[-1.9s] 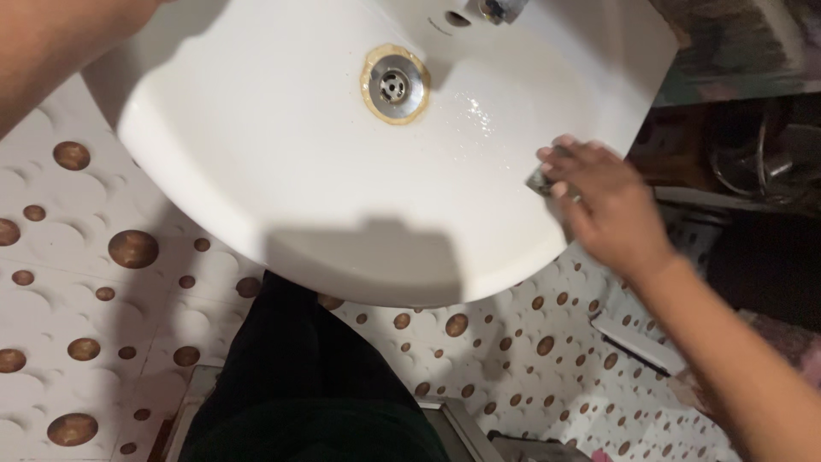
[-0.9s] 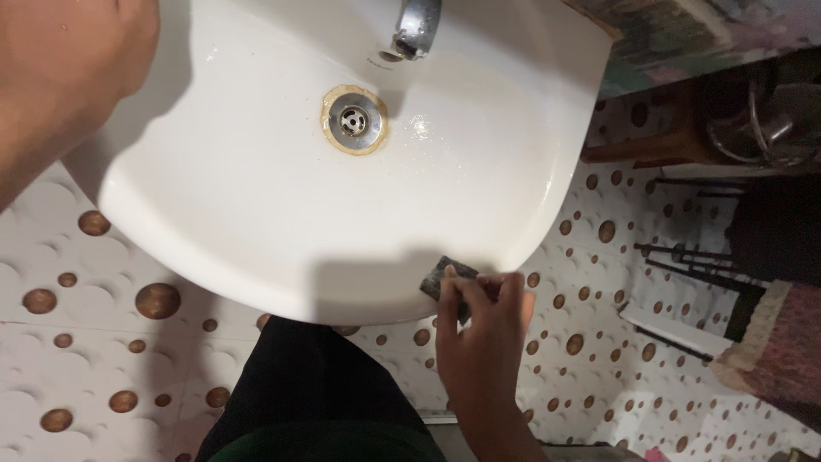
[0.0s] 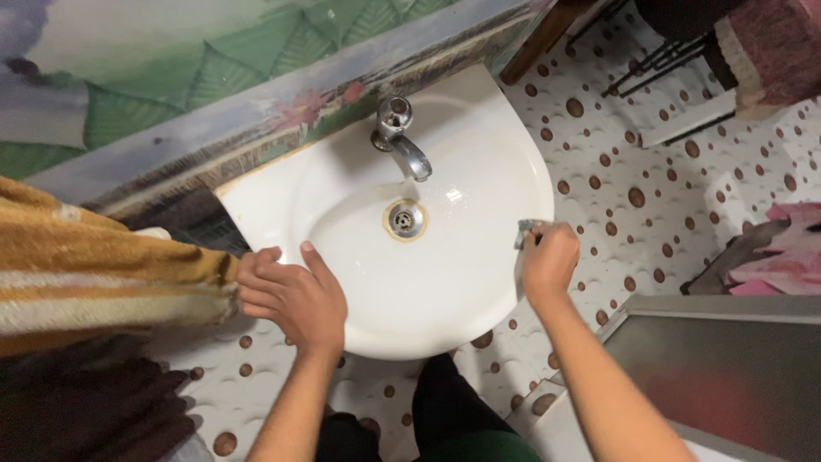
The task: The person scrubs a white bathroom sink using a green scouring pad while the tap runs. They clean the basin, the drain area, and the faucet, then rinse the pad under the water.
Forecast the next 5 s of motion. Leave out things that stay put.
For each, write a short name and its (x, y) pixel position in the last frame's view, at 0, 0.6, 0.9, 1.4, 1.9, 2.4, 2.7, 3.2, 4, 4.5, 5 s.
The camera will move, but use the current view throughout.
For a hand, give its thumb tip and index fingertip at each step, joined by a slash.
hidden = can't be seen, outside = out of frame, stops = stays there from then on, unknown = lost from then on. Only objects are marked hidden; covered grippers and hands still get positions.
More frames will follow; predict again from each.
green scouring pad: (529, 234) (529, 184) (527, 175) (515, 163) (500, 172) (517, 191) (520, 195) (506, 173) (510, 178) (511, 184) (500, 180)
left hand: (310, 247)/(276, 253) (314, 254)/(279, 260) (320, 257)/(285, 263) (348, 266)/(303, 262) (420, 145)/(413, 127) (407, 134)/(402, 129) (412, 132)/(407, 129) (415, 136)/(413, 134) (417, 144)/(415, 145) (412, 140)/(411, 142) (413, 141)/(408, 143)
right hand: (529, 233)/(535, 230) (527, 193)/(525, 189) (523, 189)/(521, 179) (510, 178)/(509, 167) (500, 192)/(495, 178) (517, 207)/(510, 193) (522, 210)/(517, 197) (504, 180)/(505, 174) (508, 193)/(505, 181) (509, 190)/(508, 180) (499, 192)/(499, 182)

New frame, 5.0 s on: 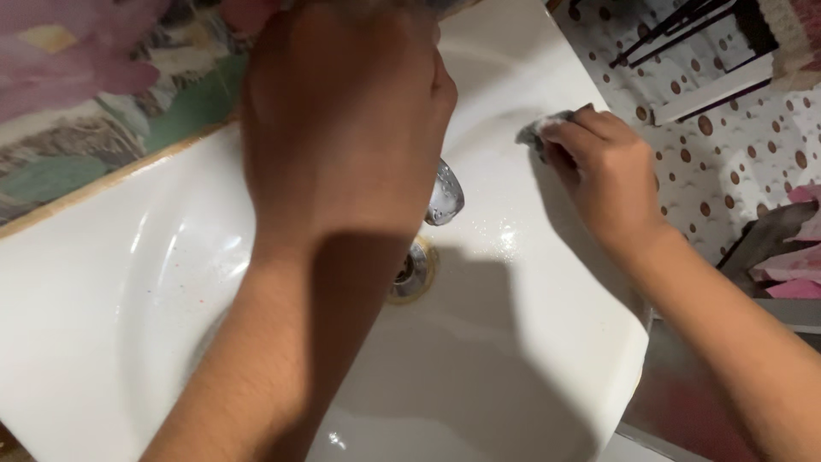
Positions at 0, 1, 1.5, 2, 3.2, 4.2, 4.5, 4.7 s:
green scouring pad: (549, 131) (548, 135) (545, 169) hidden hidden (555, 166) (567, 184) (549, 129)
left hand: (408, 53)/(395, 57) (417, 55)/(400, 70) (400, 47)/(387, 77) (471, 121)/(470, 120) (532, 127)/(465, 106) (479, 175)/(480, 134) (497, 181)/(488, 121) (501, 178)/(489, 120)
right hand: (546, 153)/(548, 135) (551, 134)/(553, 128) (549, 175)/(544, 158) (553, 136)/(557, 120) (561, 141)/(564, 143) (574, 173)/(561, 155) (576, 186)/(579, 171) (561, 145)/(566, 131)

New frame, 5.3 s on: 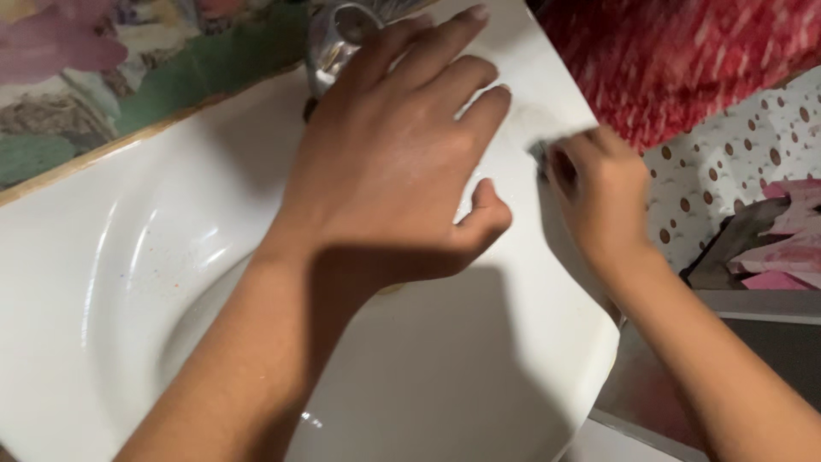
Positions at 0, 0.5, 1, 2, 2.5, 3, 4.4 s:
green scouring pad: (545, 154) (544, 135) (566, 195) (526, 139) (554, 145) (568, 197) (550, 141)
left hand: (480, 172)/(479, 102) (484, 183)/(484, 122) (473, 177)/(482, 128) (460, 167)/(469, 116) (464, 161)/(472, 129) (458, 156)/(468, 132) (444, 70)/(435, 63)
right hand: (554, 160)/(557, 146) (565, 151)/(566, 141) (579, 197)/(587, 189) (542, 150)/(543, 143) (566, 157)/(569, 148) (575, 192)/(581, 186) (563, 154)/(567, 148)

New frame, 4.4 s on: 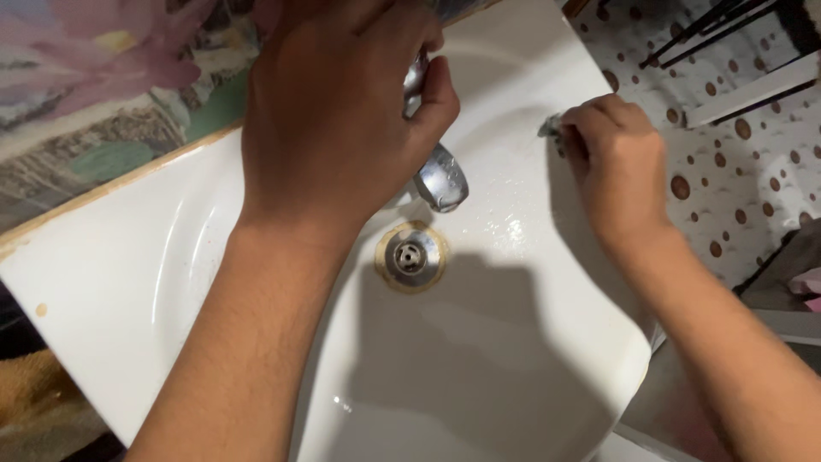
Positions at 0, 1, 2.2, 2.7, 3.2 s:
green scouring pad: (554, 130) (550, 149) (567, 157) (569, 132) (561, 147)
left hand: (426, 61)/(415, 54) (431, 55)/(416, 32) (417, 49)/(398, 48) (408, 54)/(398, 60) (414, 54)/(397, 65)
right hand: (568, 141)/(571, 135) (561, 148)/(561, 142) (581, 151)/(584, 143) (587, 134)/(591, 125) (577, 139)/(578, 132)

